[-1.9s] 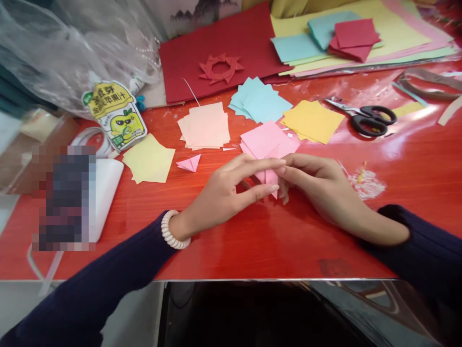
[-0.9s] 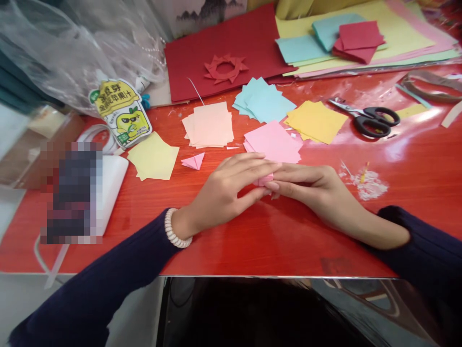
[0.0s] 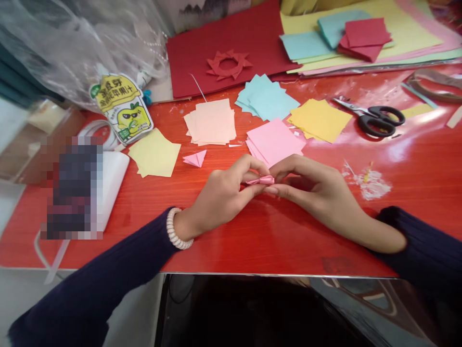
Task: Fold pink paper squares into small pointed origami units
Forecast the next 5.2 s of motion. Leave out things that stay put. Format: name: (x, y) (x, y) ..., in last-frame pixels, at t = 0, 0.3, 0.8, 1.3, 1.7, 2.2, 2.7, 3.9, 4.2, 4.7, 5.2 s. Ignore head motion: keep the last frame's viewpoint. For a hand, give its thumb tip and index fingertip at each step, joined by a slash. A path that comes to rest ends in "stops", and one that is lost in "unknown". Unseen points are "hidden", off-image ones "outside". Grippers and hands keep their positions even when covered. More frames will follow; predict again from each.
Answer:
folded pink origami unit: (263, 180) (265, 181) (264, 177) (271, 180) (274, 187) (277, 190) (271, 184) (273, 195) (272, 188) (269, 193) (268, 192)
left hand: (273, 187)/(267, 179) (277, 192)/(269, 177) (270, 182)/(260, 182) (262, 176)/(266, 174) (260, 180)/(269, 179) (262, 182)/(270, 183) (273, 189)/(267, 189) (259, 181)/(269, 187) (270, 184)/(254, 190) (261, 187)/(260, 193) (270, 190)/(262, 196)
right hand: (268, 188)/(267, 182) (274, 182)/(274, 188) (270, 186)/(266, 187) (278, 173)/(279, 187) (277, 176)/(286, 192) (276, 174)/(289, 193) (284, 184)/(274, 188) (275, 181)/(281, 195) (283, 177)/(277, 186) (281, 184)/(273, 192) (280, 185)/(272, 190)

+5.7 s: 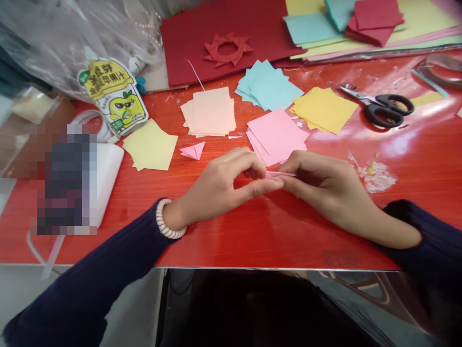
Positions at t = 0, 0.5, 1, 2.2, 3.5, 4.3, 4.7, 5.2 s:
folded pink origami unit: (278, 175) (272, 179) (269, 173) (266, 184) (272, 166) (258, 171) (254, 173) (260, 166)
folded pink origami unit: (193, 151) (193, 151) (193, 151) hidden (264, 164) (253, 166) (250, 167) (257, 169)
left hand: (277, 187)/(263, 187) (277, 187)/(266, 189) (273, 167)/(249, 174) (249, 150)/(233, 152) (260, 173)/(273, 153) (262, 164)/(257, 161) (262, 167)/(261, 163) (267, 176)/(272, 165)
right hand: (272, 181)/(277, 187) (276, 177)/(281, 188) (267, 189)/(286, 198) (271, 184)/(280, 193) (274, 166)/(266, 168) (271, 166)/(272, 170) (267, 169)/(263, 173) (271, 176)/(264, 183)

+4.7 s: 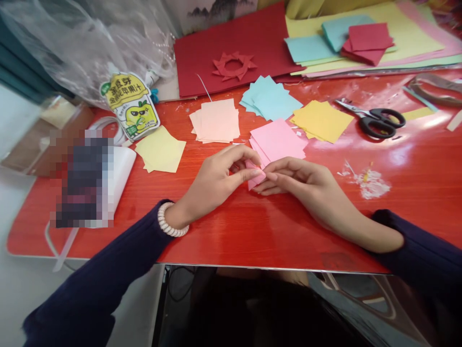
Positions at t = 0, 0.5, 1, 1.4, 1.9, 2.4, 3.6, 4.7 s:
folded pink origami unit: (256, 177) (261, 171) (263, 185) (263, 193) (262, 184) (262, 189) (205, 149) (205, 149)
folded pink origami unit: (253, 171) (258, 173) (260, 187) (260, 186) (260, 185) (260, 192) (192, 161) (192, 161)
left hand: (263, 171)/(262, 168) (267, 179)/(272, 170) (268, 190)/(267, 188) (262, 190)/(261, 197) (272, 179)/(251, 186) (266, 182)/(245, 189) (202, 138)/(201, 142) (211, 144)/(217, 140)
right hand: (268, 173)/(264, 177) (271, 179)/(265, 187) (274, 188)/(267, 200) (273, 193)/(262, 201) (261, 196)/(273, 210) (264, 197)/(267, 203) (268, 188)/(266, 186) (287, 150)/(281, 135)

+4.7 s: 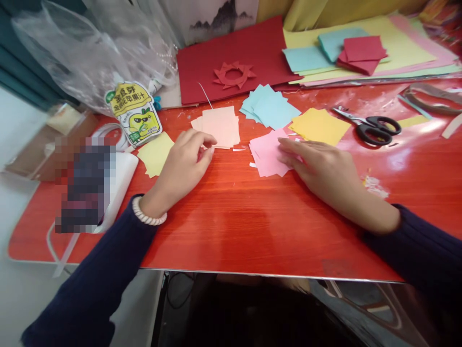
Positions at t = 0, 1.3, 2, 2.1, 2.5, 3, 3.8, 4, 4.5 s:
pink paper square: (273, 149) (272, 195) (262, 190) (261, 192) (260, 198) (259, 199) (260, 199) (260, 198) (262, 193)
left hand: (212, 150)/(218, 146) (250, 220)/(264, 229) (260, 184)/(258, 177) (261, 185)/(259, 184) (267, 185)/(261, 188) (267, 186)/(260, 190) (267, 186)/(261, 189) (269, 188)/(261, 189) (270, 199)/(247, 209)
right hand: (287, 156)/(280, 141) (273, 182)/(274, 189) (262, 193)/(259, 199) (262, 193)/(259, 200) (262, 193)/(264, 205) (261, 194)/(264, 209) (262, 194)/(266, 209) (263, 192)/(269, 209) (265, 191)/(264, 204)

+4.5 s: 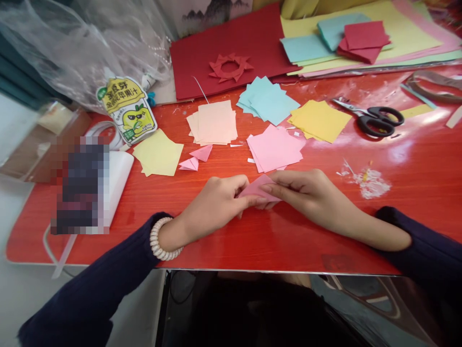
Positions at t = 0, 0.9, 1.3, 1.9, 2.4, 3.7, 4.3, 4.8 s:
pink paper square: (260, 189) (269, 176) (270, 173) (263, 182) (257, 181) (267, 172) stops
left hand: (268, 196)/(245, 206) (256, 187)/(243, 197) (247, 170)/(245, 188) (262, 193)/(244, 205) (255, 188)/(232, 198) (257, 173)/(242, 182) (239, 159)/(239, 166) unknown
right hand: (263, 187)/(263, 201) (271, 173)/(282, 191) (269, 174)/(283, 191) (262, 197)/(269, 201) (285, 183)/(280, 177) (261, 197)/(275, 213) (265, 191)/(284, 203) (267, 193)/(283, 203)

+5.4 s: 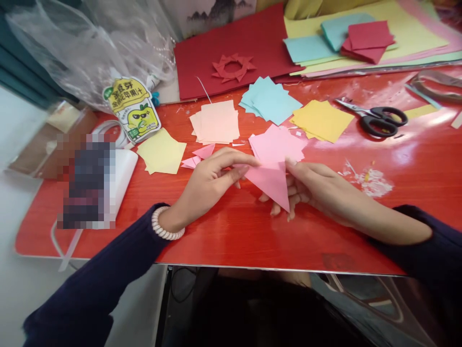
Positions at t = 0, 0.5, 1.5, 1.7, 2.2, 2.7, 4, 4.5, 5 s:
pink paper square: (271, 181) (276, 172) (273, 174) (268, 179) (259, 192) stops
left hand: (249, 169)/(261, 167) (251, 193)/(270, 191) (259, 184)/(259, 183) (258, 175)/(256, 177) (267, 181)/(261, 183) (267, 181)/(262, 183) (263, 177)/(258, 180) stops
right hand: (280, 163)/(266, 187) (272, 175)/(280, 171) (271, 171)/(271, 183) (269, 171)/(259, 188) (260, 191)/(257, 198) stops

